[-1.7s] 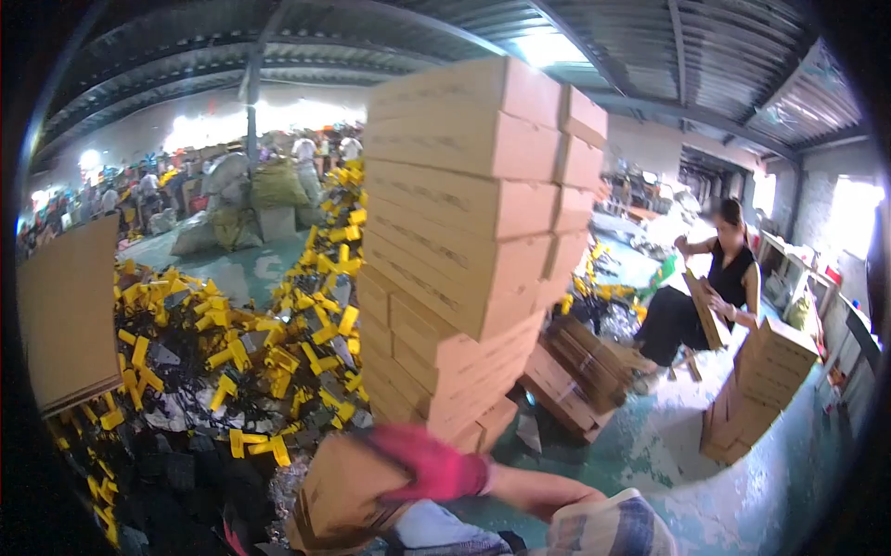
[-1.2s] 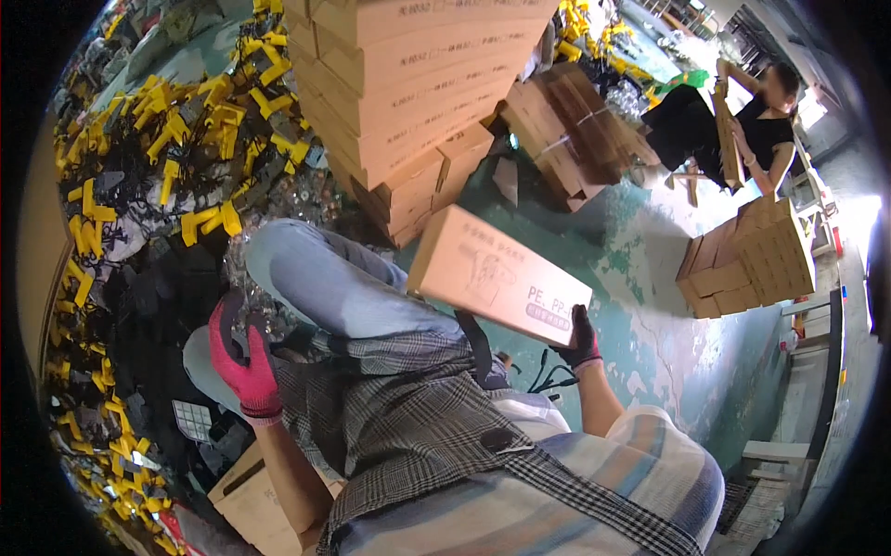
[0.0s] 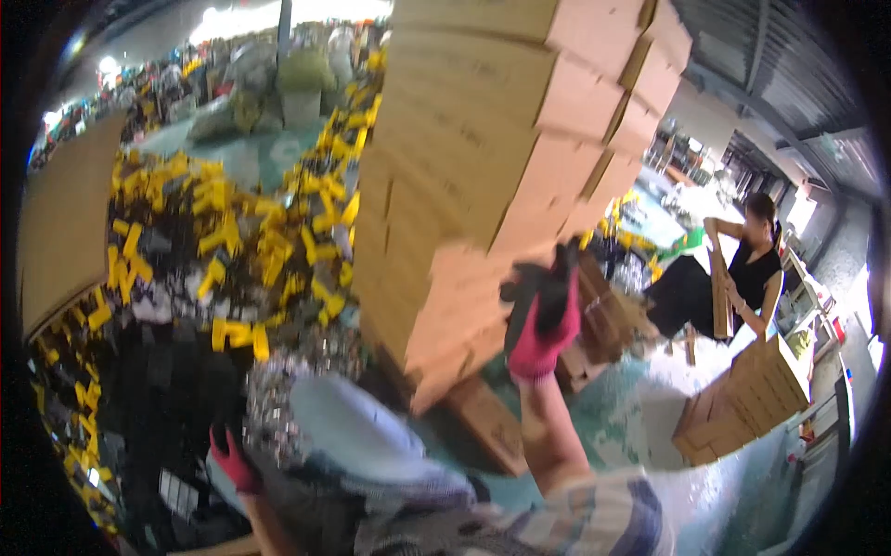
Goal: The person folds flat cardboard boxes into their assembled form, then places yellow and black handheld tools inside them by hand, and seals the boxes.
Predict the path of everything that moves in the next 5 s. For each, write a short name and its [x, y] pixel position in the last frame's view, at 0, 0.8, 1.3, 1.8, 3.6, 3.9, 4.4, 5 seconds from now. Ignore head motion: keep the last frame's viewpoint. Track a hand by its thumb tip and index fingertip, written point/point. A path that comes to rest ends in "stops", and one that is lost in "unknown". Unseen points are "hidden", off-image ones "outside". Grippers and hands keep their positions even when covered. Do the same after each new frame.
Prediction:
printed cardboard box: hidden hidden outside outside [279, 435] [275, 443] [319, 341] [123, 447]
left hand: [230, 436]/[214, 423] [183, 485]/[174, 480] [238, 551]/outside unknown
right hand: [531, 286]/[559, 249] [566, 194]/[634, 165] [531, 110]/[574, 55] [235, 485]/[215, 467] [279, 402]/[270, 385] [284, 417]/[271, 391] [349, 342]/[317, 335] [251, 404]/[236, 389]

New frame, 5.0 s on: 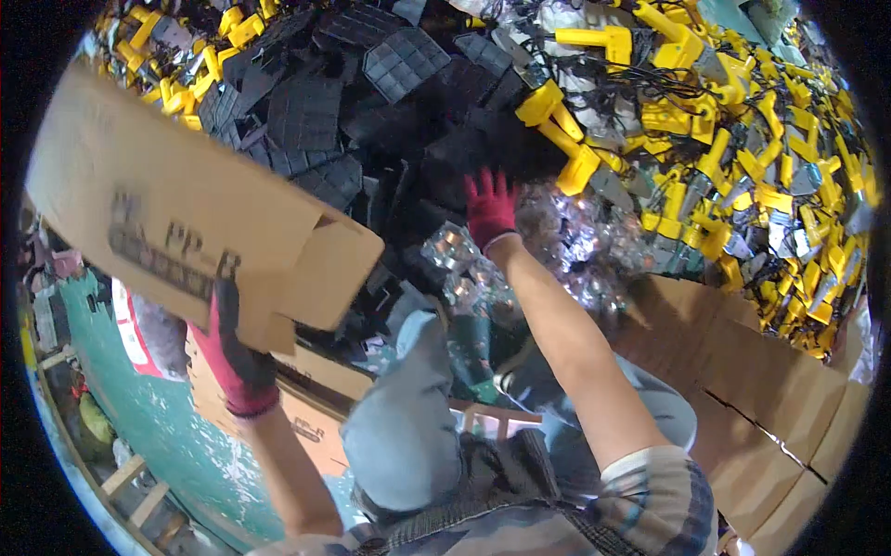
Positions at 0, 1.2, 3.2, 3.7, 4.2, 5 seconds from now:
printed cardboard box: [195, 222] [289, 243] [314, 264] [332, 249] [331, 265] outside
yellow and black tool with cord: [574, 161] [562, 138] [314, 286] [346, 280] [396, 365] outside
clear bag of metal parts: hidden hidden hidden [608, 254] [501, 270] [562, 527]
left hand: [217, 293]/[203, 265] [272, 273]/[296, 246] [315, 315]/[276, 282] [335, 294]/[292, 259] [312, 280]/[369, 245] [486, 457]/[488, 418]
right hand: [469, 206]/[468, 174] [562, 127]/[540, 127] [607, 223]/[613, 216] [596, 243]/[604, 245] [539, 285]/[549, 256] [726, 498]/[763, 463]

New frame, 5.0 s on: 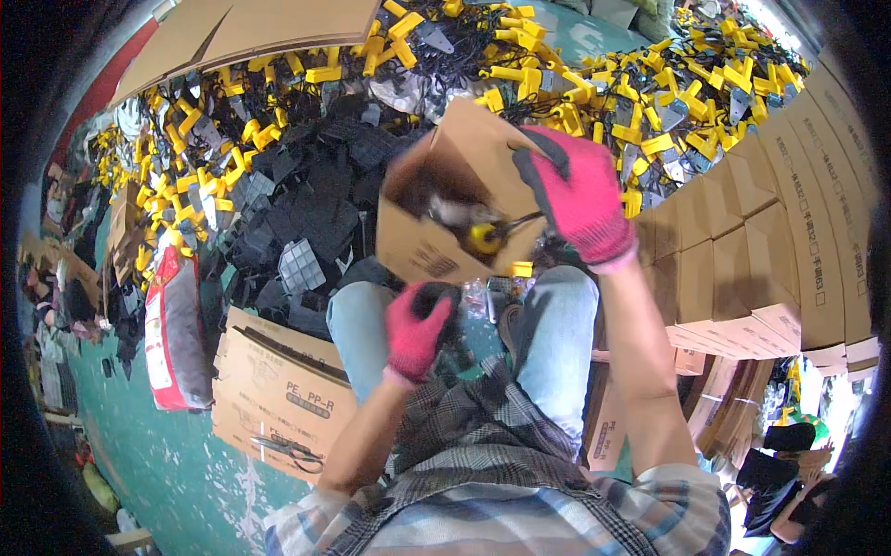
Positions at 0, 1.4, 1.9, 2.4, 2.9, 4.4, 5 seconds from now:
printed cardboard box: [452, 202] [508, 283] [510, 274] [509, 270] [504, 278] [505, 294] [507, 298]
yellow and black tool with cord: [483, 238] [513, 259] [526, 259] [533, 265] hidden hidden hidden
left hand: [440, 284]/[443, 279] [487, 307]/[441, 219] [483, 308]/[472, 214] [477, 288]/[486, 230] [474, 261]/[473, 217] [490, 323]/[470, 283] [492, 322]/[468, 285]
right hand: [526, 157]/[524, 133] [543, 227]/[537, 201] [576, 229]/[569, 208] [601, 237]/[594, 201] [551, 299]/[549, 250] [552, 317]/[554, 283] [557, 315]/[561, 291]

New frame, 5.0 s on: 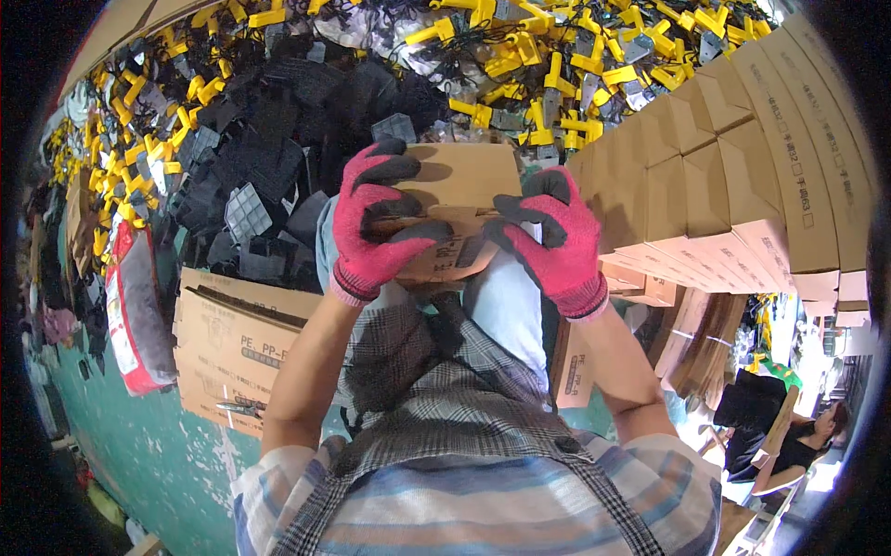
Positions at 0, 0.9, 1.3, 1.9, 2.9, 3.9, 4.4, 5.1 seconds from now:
printed cardboard box: [452, 211] [448, 210] [440, 289] [627, 371] [619, 341] [473, 365] stops
bundle of flat cardboard boxes: [237, 347] [237, 347] [237, 347] [237, 347] [237, 347] [237, 347] [237, 347] [211, 378]
left hand: [436, 238]/[405, 195] [446, 244]/[416, 207] [509, 336]/[487, 276] [404, 171]/[404, 138] [309, 195]/[311, 179] [236, 332]/[225, 329] [296, 404]/[282, 418] [285, 411]/[292, 383]
right hand: [511, 229]/[513, 200] [478, 231]/[475, 184] [534, 344]/[574, 270] [573, 438]/[564, 427] [518, 392]/[537, 388] [511, 351]/[521, 343] [544, 332]/[536, 334] [588, 290]/[577, 298]

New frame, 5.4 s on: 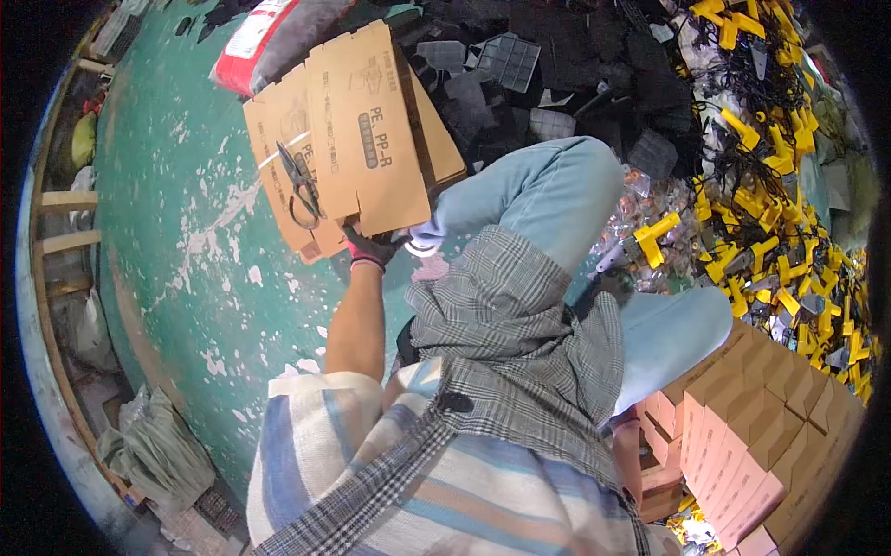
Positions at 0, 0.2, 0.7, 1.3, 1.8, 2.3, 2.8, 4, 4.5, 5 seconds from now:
printed cardboard box: hidden hidden [328, 156] [761, 64] [689, 203] [674, 225] [662, 227] [649, 2] [628, 28] [668, 44]
black metal tool stand: [650, 153] [650, 153] [650, 153] [650, 153] [650, 153] [650, 153] [650, 153] [661, 155] [691, 168] [703, 126]
bundle of flat cardboard boxes: [345, 142] [364, 135] [336, 108] stops
metal scissors: [298, 185] [316, 183] [291, 176] stops
left hand: [343, 223]/[372, 213] [336, 212]/[332, 221] [324, 167]/[289, 164] [586, 50]/[587, 15] [684, 136]/[681, 100] [679, 188]/[689, 139] [631, 253]/[665, 176] [656, 42]/[630, 10] [630, 21]/[628, 28] [673, 49]/[678, 65]
right hand: [634, 402]/[622, 394] [674, 325]/[662, 314] [661, 326]/[657, 305] unknown

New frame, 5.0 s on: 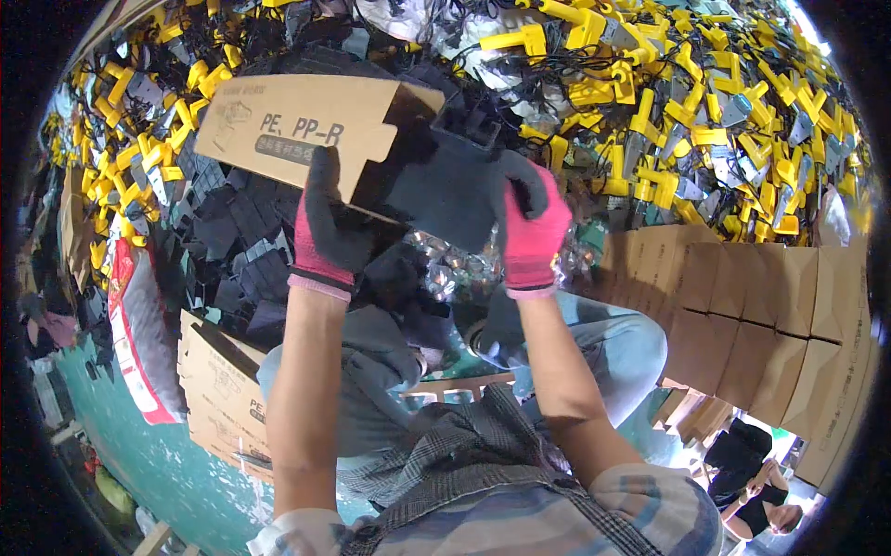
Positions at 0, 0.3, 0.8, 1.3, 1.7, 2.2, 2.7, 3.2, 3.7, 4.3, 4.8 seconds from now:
printed cardboard box: [313, 139] [345, 159] [289, 141] [223, 165] [246, 139] [326, 148] [396, 186] [447, 164] [475, 275] [488, 393] [528, 421]
yellow and black tool with cord: [528, 241] [528, 241] [539, 259] [533, 120] [396, 161] [383, 182] [371, 202] [463, 198] [535, 345] [521, 384] [587, 468]
black metal tool stand: [439, 181] [407, 191] [336, 157] [291, 157] hidden hidden hidden hidden hidden hidden hidden
clear bag of metal parts: hidden hidden hidden hidden hidden hidden [543, 271] [588, 161] [509, 256] hidden hidden
left hand: [317, 150]/[353, 130] [349, 168]/[379, 161] [257, 147]/[274, 137] [221, 172]/[249, 141] [249, 162]/[286, 129] [301, 164]/[337, 162] [393, 253]/[362, 172] [426, 166]/[455, 164] [470, 352]/[462, 301] [431, 465]/[339, 379] [530, 425]/[496, 341]
right hand: [503, 184]/[512, 161] [438, 175]/[439, 151] [530, 212]/[523, 194] [631, 186]/[595, 171] [488, 190]/[458, 215] [330, 205]/[334, 199] [532, 274]/[559, 256] [596, 187]/[621, 156] [632, 244]/[655, 190] [701, 312]/[665, 339] [783, 309]/[787, 217]

